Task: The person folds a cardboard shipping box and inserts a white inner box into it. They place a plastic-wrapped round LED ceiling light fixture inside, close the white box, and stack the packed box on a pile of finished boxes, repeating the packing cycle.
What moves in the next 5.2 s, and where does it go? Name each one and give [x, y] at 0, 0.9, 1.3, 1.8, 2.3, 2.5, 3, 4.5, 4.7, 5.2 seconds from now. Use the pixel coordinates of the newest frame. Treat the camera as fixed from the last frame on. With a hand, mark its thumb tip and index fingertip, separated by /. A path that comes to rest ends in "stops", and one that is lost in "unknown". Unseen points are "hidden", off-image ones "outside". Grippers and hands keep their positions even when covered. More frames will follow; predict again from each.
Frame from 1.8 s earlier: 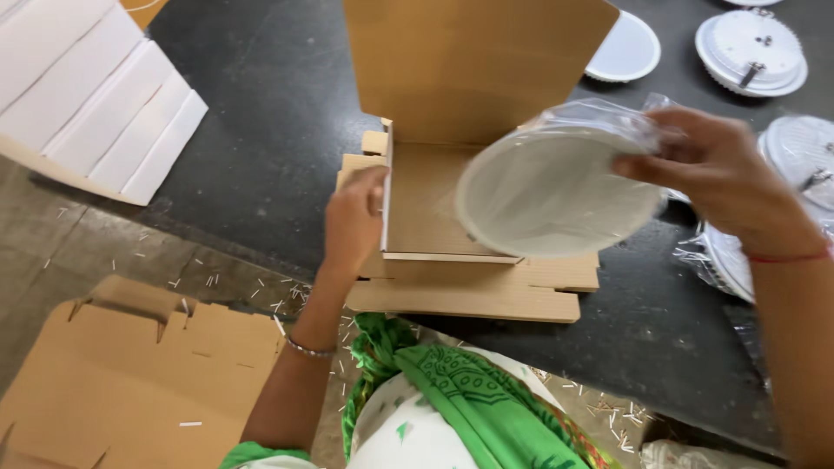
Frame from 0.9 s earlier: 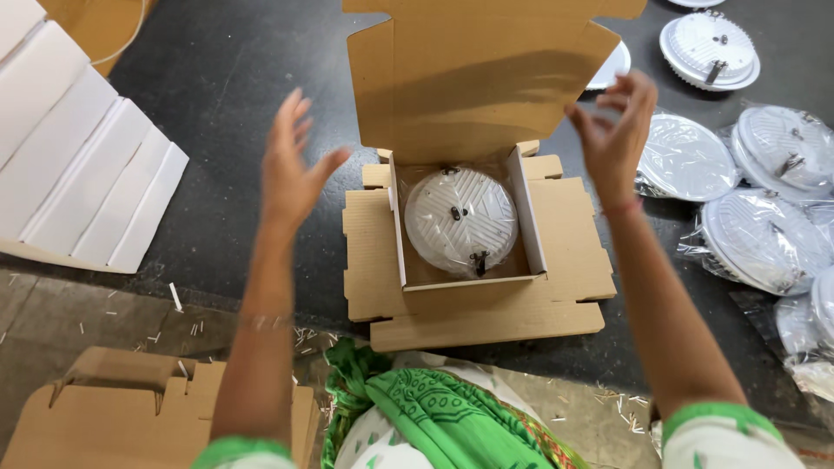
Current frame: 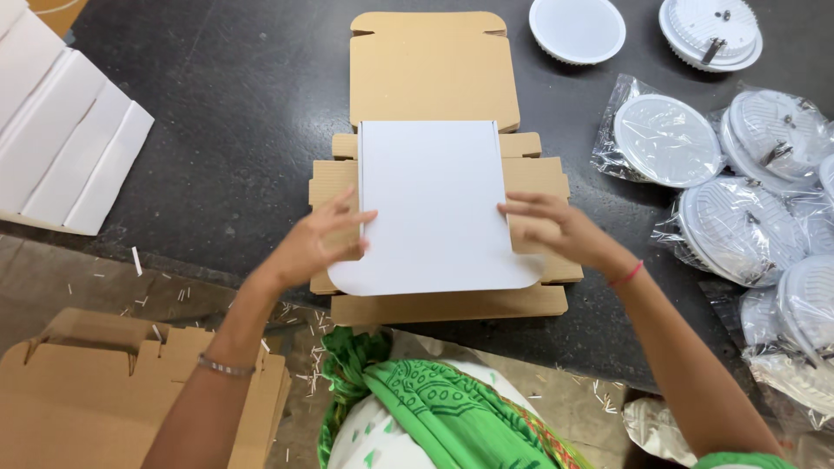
white and brown cardboard box: [433, 206] [437, 118] [441, 107] [447, 108] [446, 106] [442, 110] [439, 124] outside outside outside
left hand: [368, 245]/[374, 210] [361, 73]/[326, 30] [335, 26]/[335, 31] [345, 15]/[350, 24] [343, 20]/[342, 17] [340, 50]/[338, 35] [355, 132]/[341, 105] outside outside outside
right hand: [521, 233]/[501, 204] [544, 67]/[563, 35] [565, 45]/[559, 48] [560, 55]/[558, 41] [556, 69]/[558, 36] [548, 89]/[554, 52] [544, 134]/[540, 113] outside outside outside

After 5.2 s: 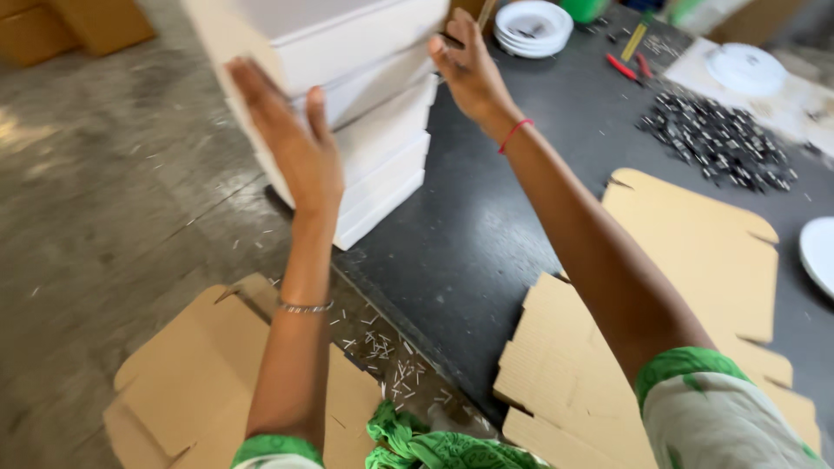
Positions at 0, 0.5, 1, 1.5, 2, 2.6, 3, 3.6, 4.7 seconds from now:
white and brown cardboard box: [639, 345] [638, 370] [696, 430] [689, 425] outside [739, 456] [700, 420] [740, 442] outside
left hand: [315, 84]/[237, 59] [489, 353]/[478, 318] [498, 359]/[494, 325] [494, 359]/[487, 336] [505, 358]/[493, 336] [547, 422]/[562, 384] outside/[601, 409] [616, 307]/[603, 299] [564, 260]/[576, 267]
right hand: [427, 40]/[450, 3] [747, 376]/[769, 370] outside outside outside outside [598, 454]/[629, 429] [739, 389]/[736, 379] outside/[784, 416]

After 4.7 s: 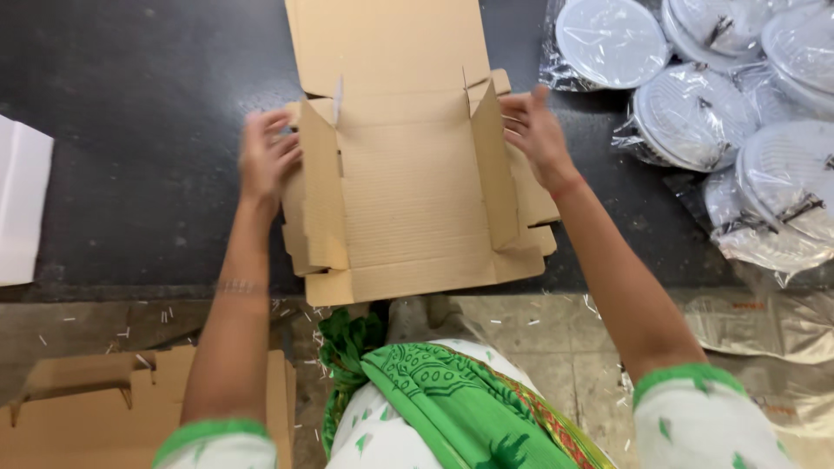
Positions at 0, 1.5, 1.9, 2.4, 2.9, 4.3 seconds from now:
white and brown cardboard box: [407, 176] [416, 172] [420, 169] [419, 177] [417, 187] [427, 166]
left hand: [257, 107]/[283, 105] [321, 239]/[319, 232] [315, 252]/[330, 239] [289, 117]/[342, 114] [278, 120]/[332, 119] [355, 202]/[341, 163]
right hand: [544, 84]/[501, 106] [428, 324]/[410, 263] [448, 281]/[421, 256] [445, 287]/[438, 277] [536, 129]/[529, 132] [457, 281]/[413, 258]

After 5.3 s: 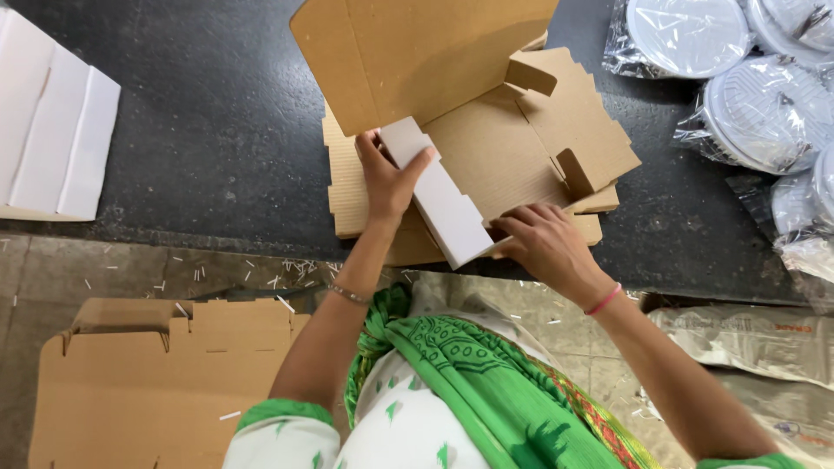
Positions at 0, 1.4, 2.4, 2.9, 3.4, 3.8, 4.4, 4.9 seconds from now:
white and brown cardboard box: [482, 150] [493, 134] [465, 120] [447, 128] [464, 110] [466, 103] [463, 106] [458, 102]
left hand: [429, 150]/[387, 132] [464, 209]/[457, 188] [437, 174]/[434, 133] [453, 214]/[449, 207] [434, 204]/[430, 195] [466, 207]/[453, 199] [464, 224]/[455, 199] [462, 216]/[457, 204]
right hand: [495, 254]/[493, 220] [520, 227]/[512, 214] [603, 204]/[573, 172] [561, 196]/[539, 169] [548, 206]/[526, 191] [531, 180]/[513, 168] [550, 185]/[520, 163] [577, 161]/[518, 166]

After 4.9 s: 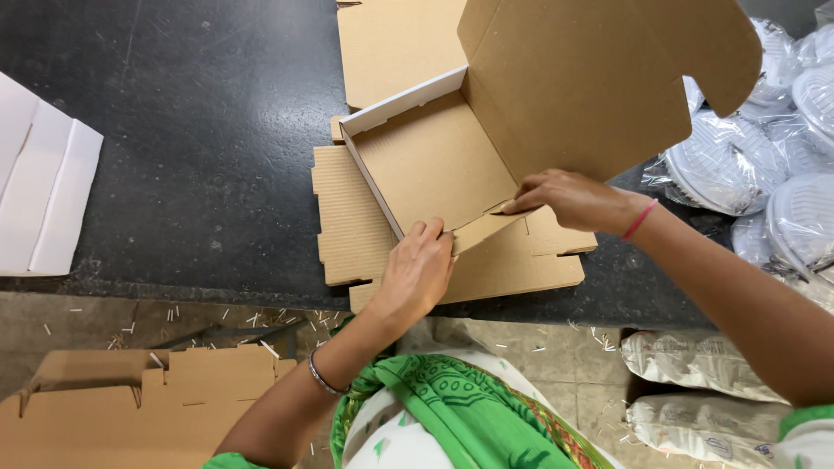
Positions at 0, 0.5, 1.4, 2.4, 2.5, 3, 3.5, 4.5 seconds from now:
white and brown cardboard box: [443, 150] [438, 146] [435, 157] [452, 176] [456, 175] [456, 175] [457, 168] [461, 177]
plastic-wrapped round LED light: [692, 94] [692, 94] [692, 94] [719, 76] [663, 134] [449, 196] [449, 196] hidden
left hand: [452, 260]/[446, 249] [433, 219]/[421, 179] [470, 227]/[444, 233] [476, 261]/[475, 247] [471, 243]/[463, 220] [363, 126]/[321, 91] [400, 69]/[374, 23] [394, 229]/[365, 161]
right hand: [557, 206]/[503, 210] [504, 180]/[480, 157] [464, 231]/[481, 205] [772, 59]/[759, 74] [728, 112]/[714, 113] [560, 129]/[571, 120] [551, 79]/[563, 49] [562, 204]/[561, 150]

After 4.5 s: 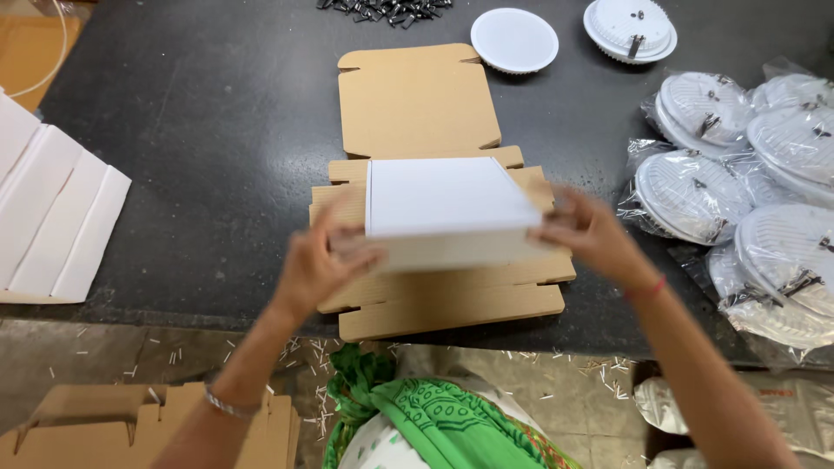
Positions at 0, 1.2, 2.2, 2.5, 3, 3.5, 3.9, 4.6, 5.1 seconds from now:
white and brown cardboard box: [446, 212] [449, 119] [444, 123] [443, 123] [439, 126] [439, 126] [444, 122] outside outside
left hand: [382, 257]/[356, 197] [362, 49]/[363, 39] [341, 125]/[365, 93] [326, 117]/[360, 90] [350, 130]/[327, 87] [366, 165]/[364, 155] [435, 311]/[443, 303] [118, 301]/[100, 275] outside
right hand: [538, 234]/[535, 186] [547, 68]/[549, 55] [432, 189]/[425, 163] [360, 155]/[343, 151] [462, 243]/[457, 230] [538, 179]/[559, 136] [491, 135]/[508, 77] outside outside

